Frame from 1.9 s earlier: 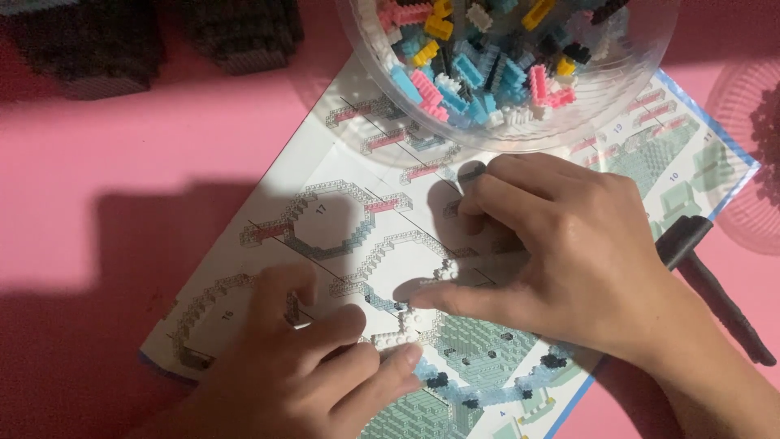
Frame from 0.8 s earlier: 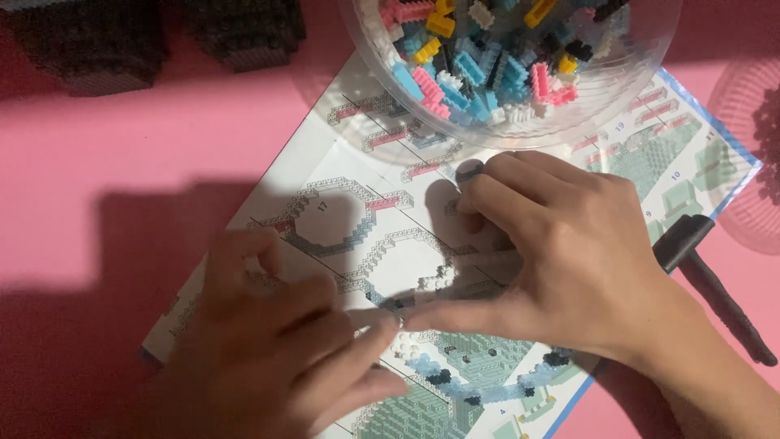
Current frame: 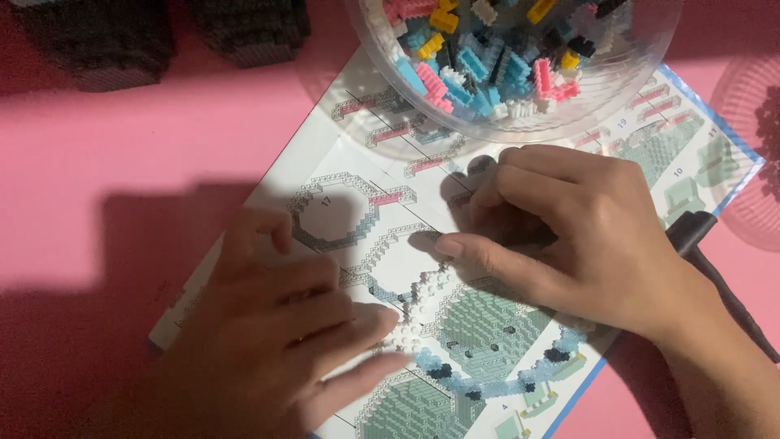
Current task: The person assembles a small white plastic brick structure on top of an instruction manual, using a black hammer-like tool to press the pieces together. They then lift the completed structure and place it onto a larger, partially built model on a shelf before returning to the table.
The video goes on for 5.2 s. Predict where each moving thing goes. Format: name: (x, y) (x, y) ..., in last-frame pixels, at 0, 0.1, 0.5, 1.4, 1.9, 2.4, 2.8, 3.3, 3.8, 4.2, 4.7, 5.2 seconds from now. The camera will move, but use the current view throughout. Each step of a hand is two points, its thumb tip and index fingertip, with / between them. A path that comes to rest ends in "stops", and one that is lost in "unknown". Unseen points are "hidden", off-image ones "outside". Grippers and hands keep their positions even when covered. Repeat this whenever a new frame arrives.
left hand: (418, 342)/(374, 329) (410, 319)/(367, 328) (412, 324)/(360, 334) (409, 331)/(367, 335) (401, 314)/(358, 333) (408, 338)/(370, 342) (415, 340)/(372, 332) (419, 347)/(368, 330) (420, 348)/(368, 331) (423, 353)/(374, 327) (426, 358)/(374, 326) (433, 367)/(376, 326)
right hand: (438, 255)/(486, 237) (441, 248)/(487, 235) (444, 239)/(480, 230) (441, 232)/(479, 230) (440, 228)/(483, 227) (439, 228)/(478, 228) (438, 229)/(475, 227) (439, 228)/(476, 225) (443, 233)/(481, 225) (421, 265)/(487, 226) stops

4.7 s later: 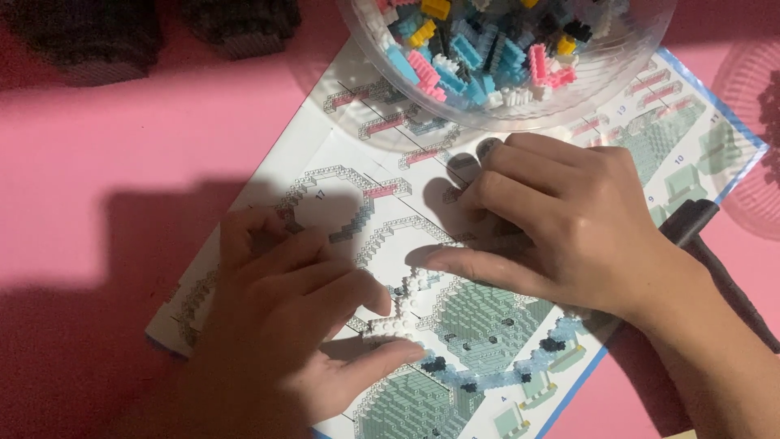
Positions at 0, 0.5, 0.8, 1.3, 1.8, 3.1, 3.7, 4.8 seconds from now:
ring of white, blue and black bricks: (487, 312) (487, 313) (489, 313) (488, 314) (489, 315) (492, 317) (494, 316) (508, 330)
left hand: (425, 352)/(371, 321) (432, 360)/(373, 321) (436, 360)/(374, 320) (449, 367)/(374, 319) (455, 365)/(367, 324) (431, 410)/(453, 408) (451, 390)/(466, 385) (494, 417)/(468, 239)
right hand: (419, 260)/(489, 226) (418, 260)/(489, 220) (420, 259)/(491, 222) (419, 260)/(494, 221) (420, 260)/(490, 222) (420, 263)/(491, 223) (422, 263)/(491, 224) (535, 190)/(538, 228)

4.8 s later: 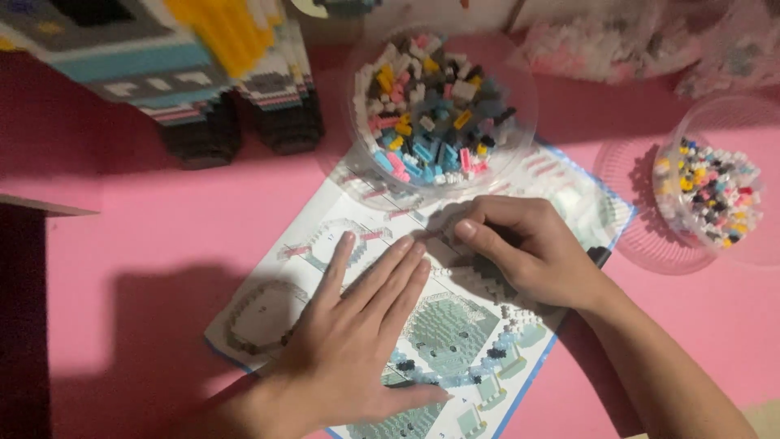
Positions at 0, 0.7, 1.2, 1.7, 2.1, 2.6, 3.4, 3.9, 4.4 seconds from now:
ring of white, blue and black bricks: (451, 320) (464, 337) (401, 353) hidden hidden hidden hidden hidden hidden
left hand: (449, 393)/(424, 259) (429, 383)/(448, 285) (332, 335)/(386, 301) (100, 398)/(94, 298) unknown
right hand: (459, 227)/(468, 253) (464, 361)/(440, 278) (468, 379)/(433, 272) unknown

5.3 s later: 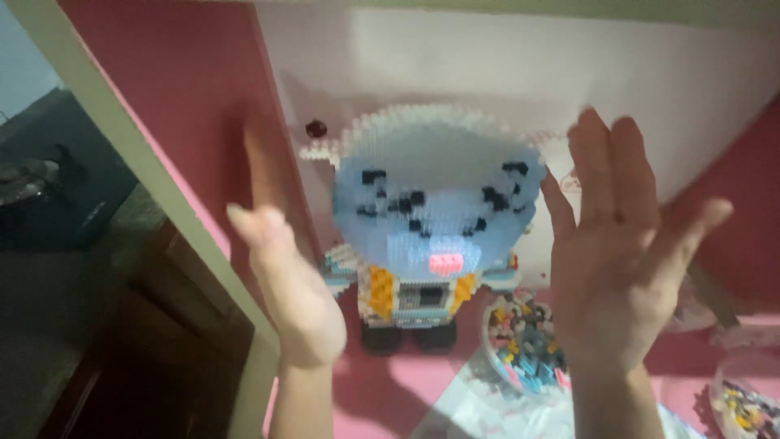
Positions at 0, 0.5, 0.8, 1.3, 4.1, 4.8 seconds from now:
left hand: (251, 235)/(232, 185) (256, 236)/(267, 127) (252, 226)/(276, 121) (259, 232)/(295, 125) outside/(353, 389) outside
right hand: (718, 217)/(626, 116) (616, 239)/(581, 123) (604, 247)/(577, 124) (600, 253)/(580, 126) outside outside

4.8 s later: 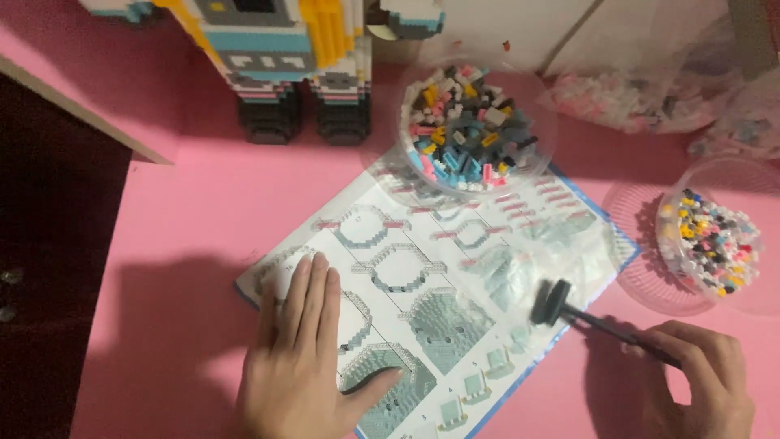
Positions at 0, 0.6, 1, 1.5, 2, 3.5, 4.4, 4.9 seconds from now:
black toy hammer: (606, 327) (432, 334) (437, 328) (391, 327) (372, 313) stops
left hand: (401, 373)/(332, 272) (365, 335)/(311, 259) (366, 340)/(313, 262) (355, 351)/(350, 306) (340, 337)/(333, 289) (345, 361)/(311, 265) (344, 280)/(365, 223) (353, 300)/(377, 223)
right hand: (632, 339)/(640, 331) (470, 341)/(463, 324) (472, 328)/(461, 313) (435, 337)/(436, 299) (480, 345)/(483, 318) (473, 351)/(487, 363) (502, 348)/(512, 357) (487, 184)/(495, 186)

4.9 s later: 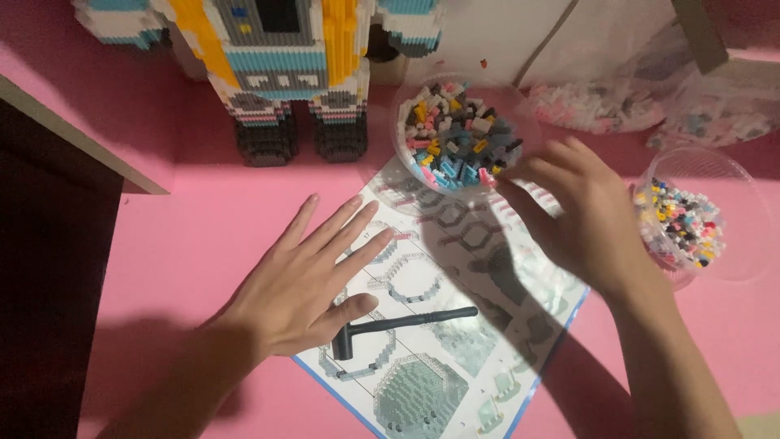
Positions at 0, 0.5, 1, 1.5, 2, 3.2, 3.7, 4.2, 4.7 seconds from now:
small translucent light blue brick: hidden hidden hidden (486, 378) (460, 399) hidden (449, 375) hidden hidden
left hand: (383, 309)/(394, 231) (382, 308)/(396, 229) (372, 303)/(394, 231) (447, 390)/(446, 337) (457, 411)/(461, 378) outside/(466, 437) (465, 430)/(449, 391) (456, 422)/(457, 365) (436, 365)/(459, 361)
right hand: (497, 181)/(503, 181) (467, 172)/(466, 158) (470, 161)/(473, 156) (492, 393)/(500, 376) (462, 406)/(469, 391) (474, 438)/(463, 431) (458, 387)/(459, 371) (726, 256)/(740, 263) (707, 203)/(706, 199)

